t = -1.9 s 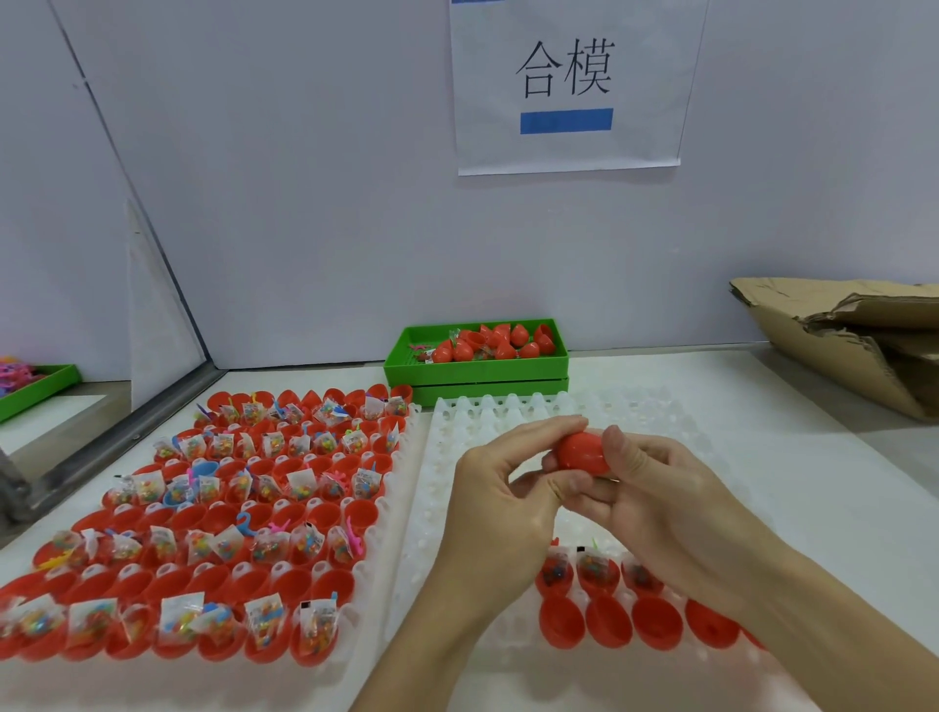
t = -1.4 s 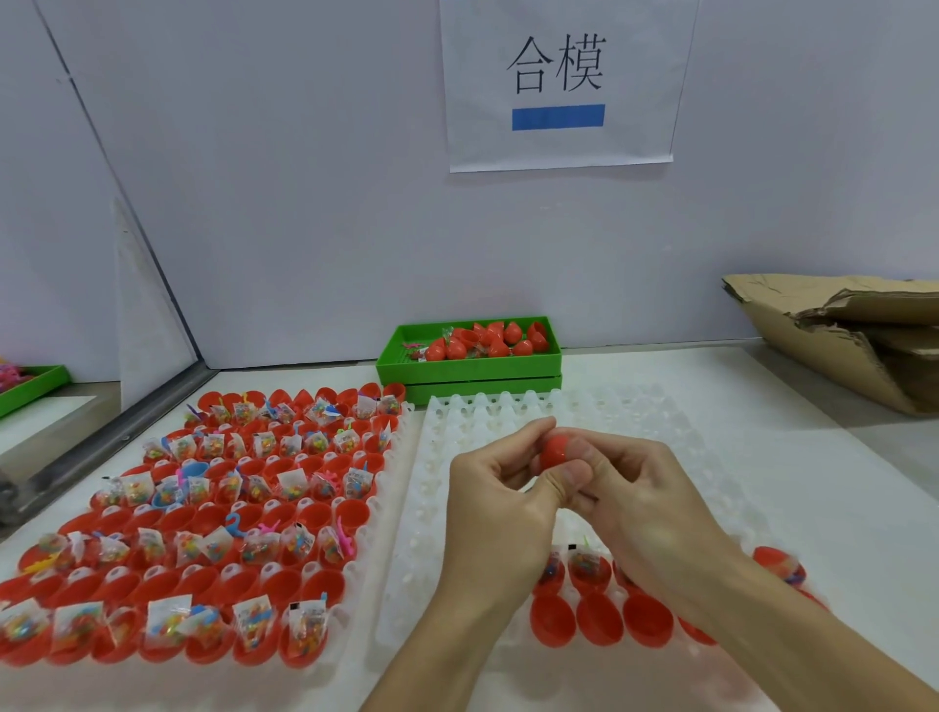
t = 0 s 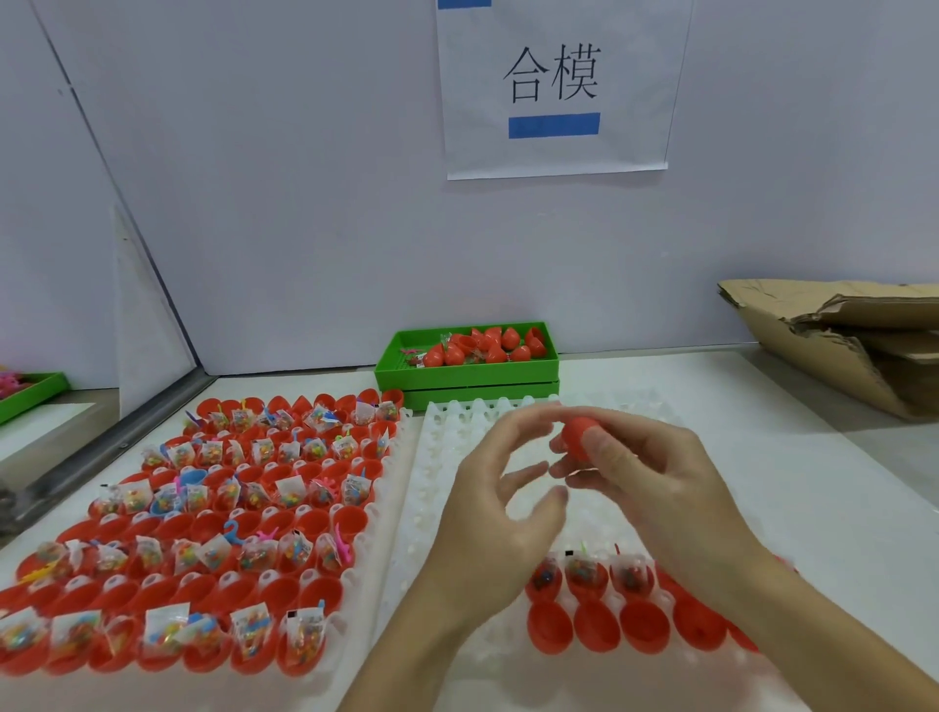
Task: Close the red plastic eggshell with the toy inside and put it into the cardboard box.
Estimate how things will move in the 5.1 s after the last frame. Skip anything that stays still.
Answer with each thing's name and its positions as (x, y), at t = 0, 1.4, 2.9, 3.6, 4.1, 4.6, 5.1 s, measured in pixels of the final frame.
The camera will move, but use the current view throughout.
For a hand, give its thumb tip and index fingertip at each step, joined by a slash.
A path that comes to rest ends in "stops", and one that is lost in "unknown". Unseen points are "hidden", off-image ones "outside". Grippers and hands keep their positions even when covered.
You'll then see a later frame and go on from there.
red plastic eggshell: (581, 439) (486, 424) (553, 466) (550, 452) (544, 457) (698, 311) (761, 283)
left hand: (561, 482)/(571, 415) (467, 418)/(514, 423) (540, 483)/(563, 434) (573, 465)/(547, 409) (562, 477)/(535, 416) (586, 483)/(536, 407) (584, 482)/(543, 416)
right hand: (588, 432)/(553, 419) (629, 392)/(554, 433) (573, 473)/(544, 432) (562, 463)/(543, 434) (537, 473)/(537, 449) (699, 310)/(688, 320) (744, 287)/(759, 284)

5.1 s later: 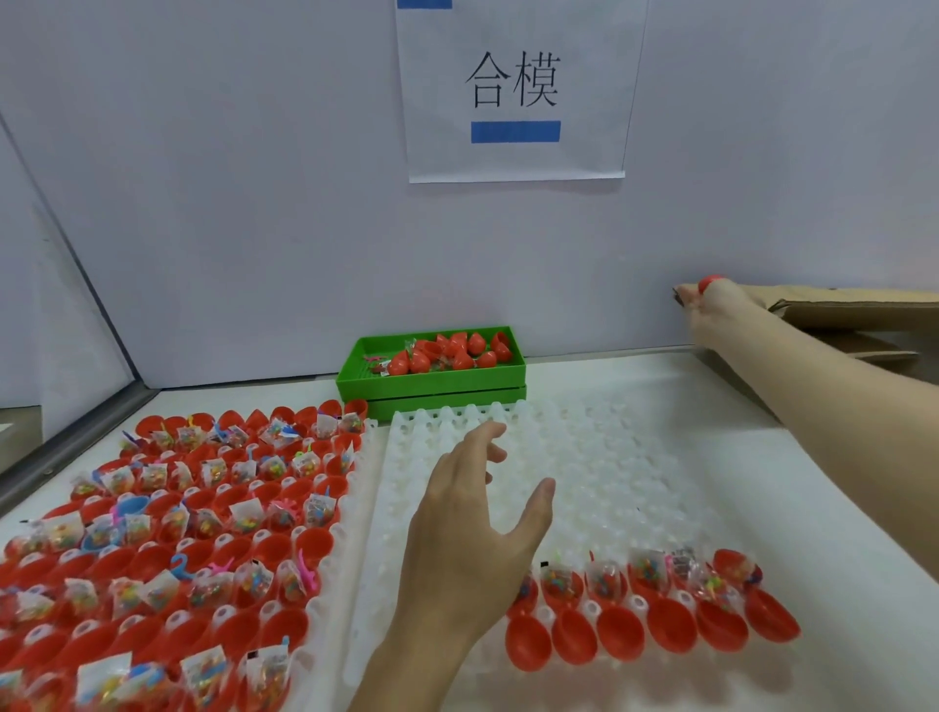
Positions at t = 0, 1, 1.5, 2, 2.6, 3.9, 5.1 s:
red plastic eggshell: (524, 617) (524, 617) (524, 617) (529, 569) (535, 515) (533, 489) (531, 491)
left hand: (558, 492)/(514, 425) (462, 464)/(482, 462) unknown
right hand: (697, 292)/(710, 289) (552, 469)/(520, 474) unknown

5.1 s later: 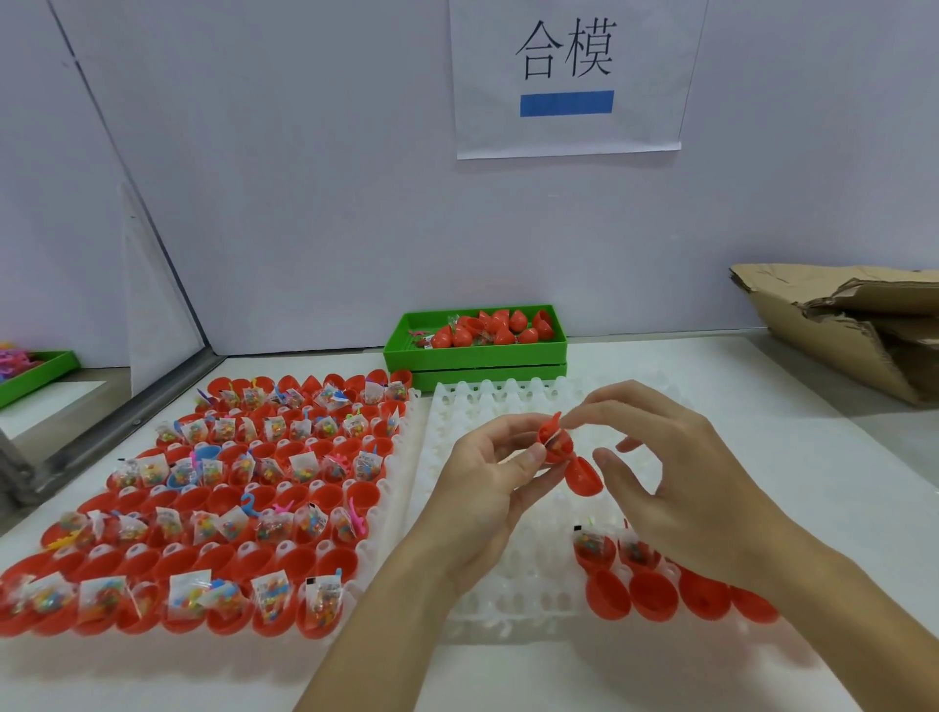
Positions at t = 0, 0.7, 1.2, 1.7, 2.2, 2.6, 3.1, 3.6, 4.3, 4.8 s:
red plastic eggshell: (568, 458) (566, 444) (568, 420) (572, 428) (569, 428) (573, 427) (567, 430) (567, 425) (566, 428) (560, 433)
left hand: (540, 449)/(560, 424) (535, 437)/(551, 409) (538, 432)/(548, 404) (554, 433)/(562, 416) (563, 434)/(563, 422) (559, 441)/(564, 429) (562, 436)/(562, 410) (563, 432)/(555, 400) (559, 431)/(570, 412) (555, 439)/(564, 418)
right hand: (593, 455)/(555, 425) (596, 430)/(573, 378) (584, 419)/(586, 384) (583, 432)/(576, 402) (585, 430)/(577, 402) (591, 426)/(578, 401) (588, 439)/(575, 409) (589, 431)/(578, 399) (578, 440)/(573, 406) (575, 451)/(567, 405)

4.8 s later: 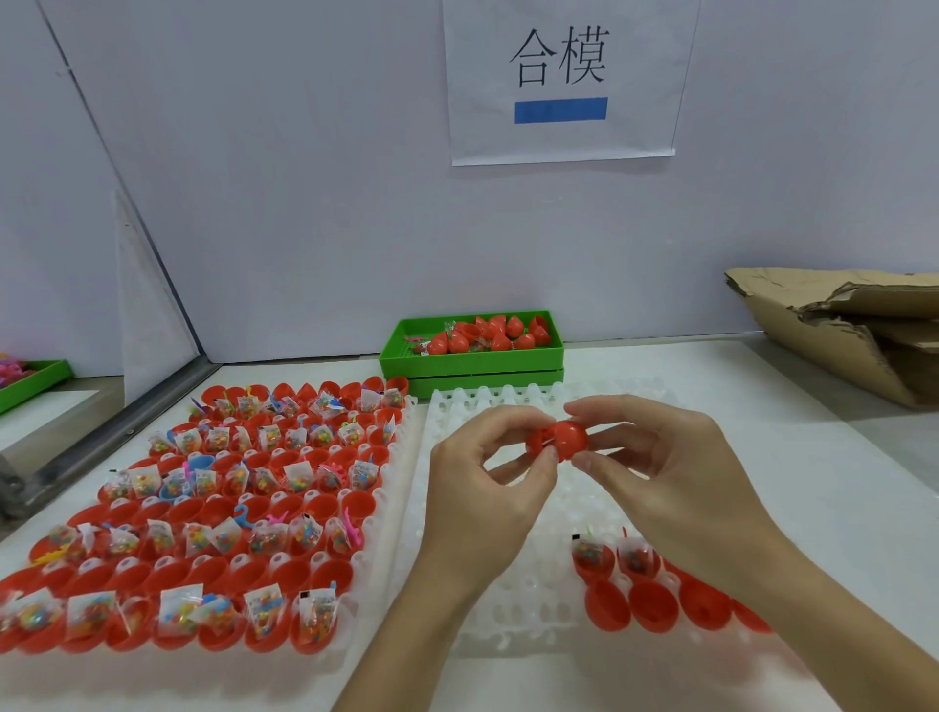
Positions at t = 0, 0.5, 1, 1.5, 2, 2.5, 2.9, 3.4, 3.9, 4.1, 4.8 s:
left hand: (552, 447)/(561, 425) (563, 454)/(558, 414) (561, 453)/(560, 412) (566, 446)/(561, 411) (561, 454)/(571, 412) (561, 456)/(571, 412) (560, 456)/(566, 408) (555, 457)/(571, 421) (571, 446)/(566, 404) (571, 455)/(564, 414) (575, 451)/(577, 418)
right hand: (573, 459)/(564, 413) (575, 449)/(568, 408) (574, 451)/(571, 410) (571, 446)/(561, 413) (585, 452)/(574, 422) (580, 457)/(567, 422) (576, 455)/(566, 419) (575, 457)/(564, 434) (578, 437)/(563, 409) (572, 446)/(565, 421) (567, 440)/(539, 416)

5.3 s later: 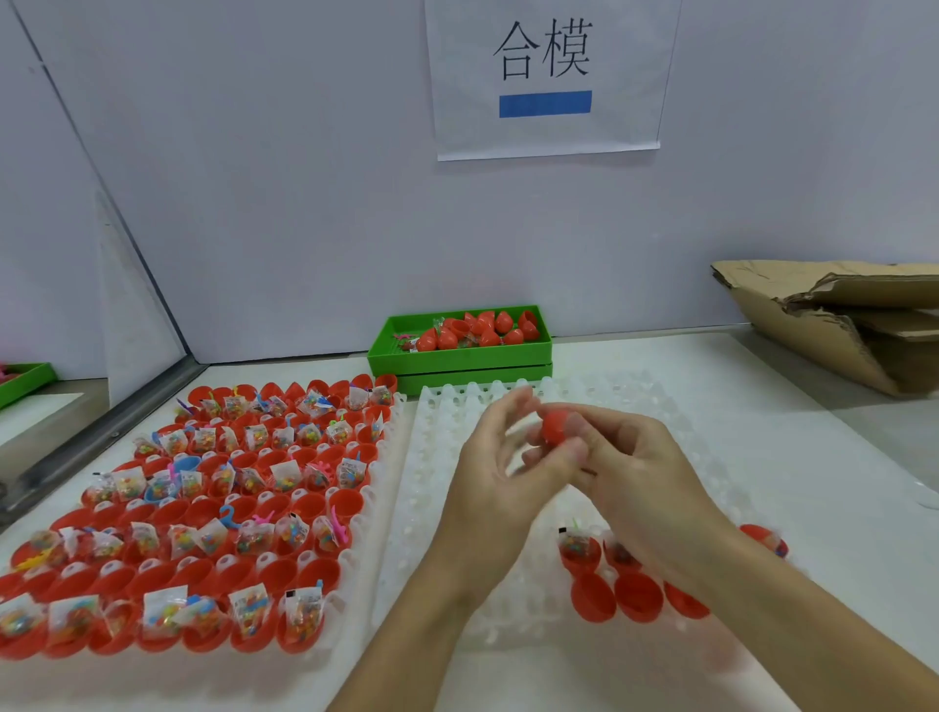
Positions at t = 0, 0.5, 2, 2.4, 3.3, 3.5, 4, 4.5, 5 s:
red plastic eggshell: (558, 427) (548, 435) (550, 430) (535, 439) (559, 432) (563, 434) (555, 425) (542, 436) (557, 429)
left hand: (594, 450)/(552, 384) (586, 425)/(588, 414) (545, 446)/(563, 412) (582, 433)/(577, 427) (567, 447)/(568, 401) (560, 451)/(572, 409) (580, 439)/(562, 389) (576, 423)/(550, 406) (600, 450)/(560, 388)
right hand: (560, 414)/(532, 409) (541, 429)/(514, 439) (558, 389)/(510, 429) (531, 431)/(495, 436) (572, 398)/(529, 429) (573, 383)/(532, 423) (568, 390)/(514, 416) (535, 428)/(501, 440) (560, 386)/(511, 432)

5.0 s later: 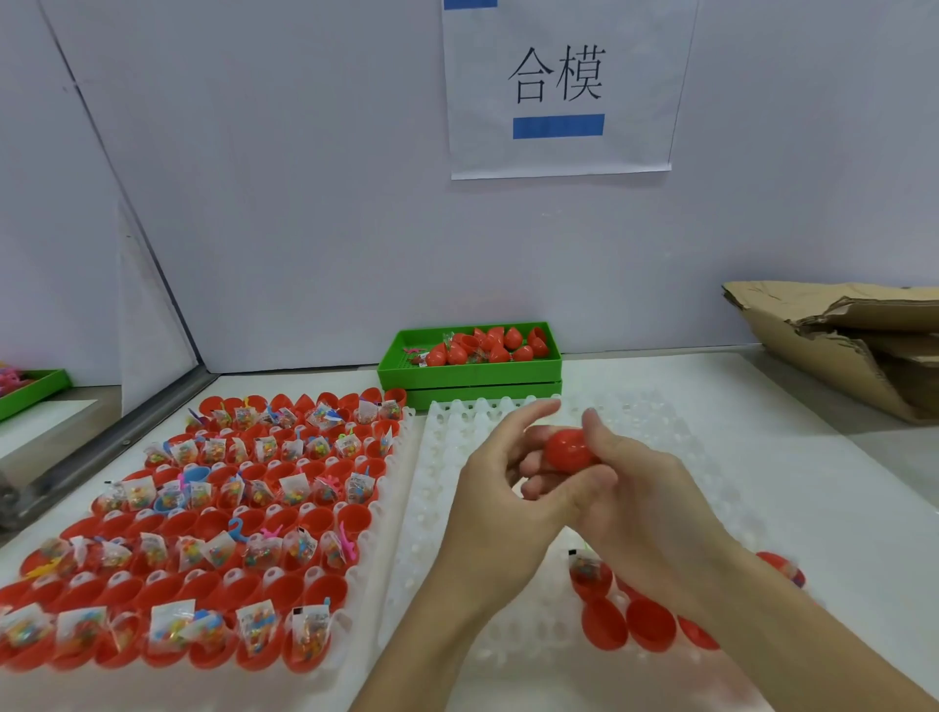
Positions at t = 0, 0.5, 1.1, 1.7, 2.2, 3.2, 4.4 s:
red plastic eggshell: (569, 451) (552, 446) (561, 472) (540, 431) (505, 424) (552, 438) (556, 454)
left hand: (613, 473)/(572, 408) (572, 460)/(569, 421) (537, 473)/(558, 444) (542, 435)/(543, 411) (503, 421)/(516, 418) (547, 446)/(548, 424) (575, 478)/(554, 427)
right hand: (573, 407)/(523, 452) (572, 428)/(553, 422) (559, 470)/(559, 467) (601, 421)/(570, 407) (599, 426)/(571, 418) (581, 435)/(564, 409) (552, 461)/(554, 430)

